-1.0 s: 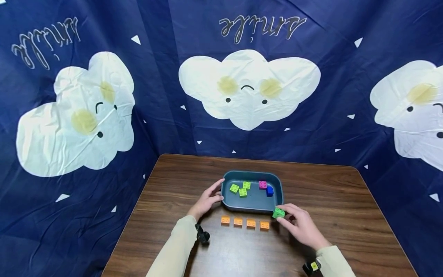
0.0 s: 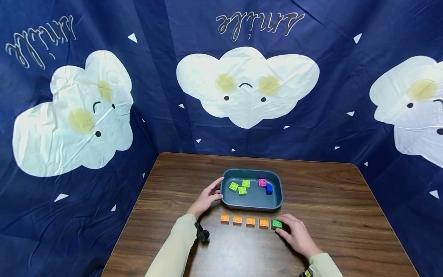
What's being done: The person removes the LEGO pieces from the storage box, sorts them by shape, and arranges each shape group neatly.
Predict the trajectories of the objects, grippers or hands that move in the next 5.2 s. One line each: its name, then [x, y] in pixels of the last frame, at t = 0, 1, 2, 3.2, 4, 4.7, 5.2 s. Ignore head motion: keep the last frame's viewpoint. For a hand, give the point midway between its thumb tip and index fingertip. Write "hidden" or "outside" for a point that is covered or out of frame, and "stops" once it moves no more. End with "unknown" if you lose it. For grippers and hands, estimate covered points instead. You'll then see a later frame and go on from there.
blue square LEGO brick: [269, 189] [269, 189] [269, 189] hidden hidden [261, 191] [256, 200]
right hand: [270, 226] [271, 227] [282, 220] [260, 190] [259, 192] [253, 192] [246, 203]

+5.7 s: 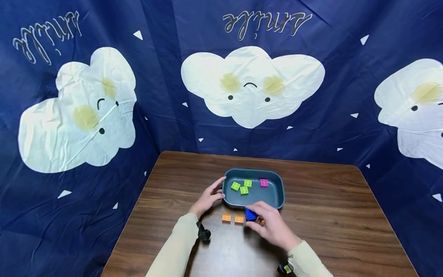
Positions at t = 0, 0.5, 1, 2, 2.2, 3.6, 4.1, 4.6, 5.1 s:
blue square LEGO brick: [251, 215] [233, 238] [227, 237] [225, 232] stops
right hand: [239, 217] [226, 239] [220, 238] [220, 235] [220, 235] [243, 214] [257, 193] stops

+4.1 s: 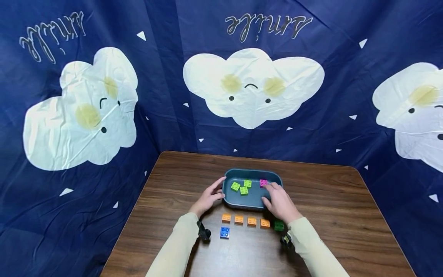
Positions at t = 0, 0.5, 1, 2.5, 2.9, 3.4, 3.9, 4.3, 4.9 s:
pink square LEGO brick: [264, 183] [263, 183] [263, 183] [261, 192] [254, 207] [242, 231] [239, 236] stops
right hand: [257, 193] [257, 188] [257, 191] [252, 195] [245, 209] [235, 233] [233, 237] stops

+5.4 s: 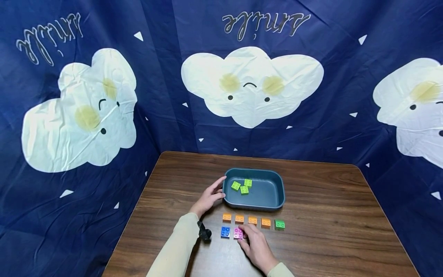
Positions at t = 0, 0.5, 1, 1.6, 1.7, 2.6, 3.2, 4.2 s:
right hand: [233, 235] [232, 235] [233, 236] [246, 212] [248, 203] [240, 190] [239, 197] [243, 193]

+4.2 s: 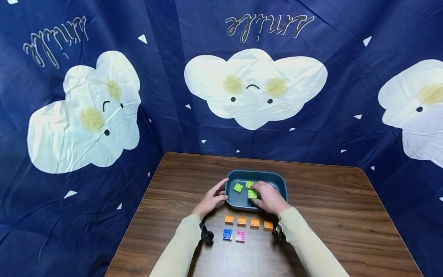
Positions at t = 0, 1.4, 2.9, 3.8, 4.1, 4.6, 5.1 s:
lime square LEGO brick: [253, 195] [258, 242] [255, 238] stops
right hand: [245, 195] [252, 244] [249, 240] [255, 240] [256, 215] [249, 188] [242, 189]

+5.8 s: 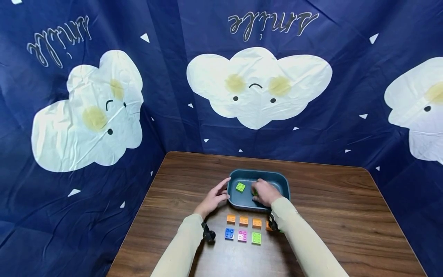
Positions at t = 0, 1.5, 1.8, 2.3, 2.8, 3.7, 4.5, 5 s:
lime square LEGO brick: [255, 192] [269, 217] [273, 235] [272, 242] stops
right hand: [248, 198] [261, 218] [265, 235] [266, 244] stops

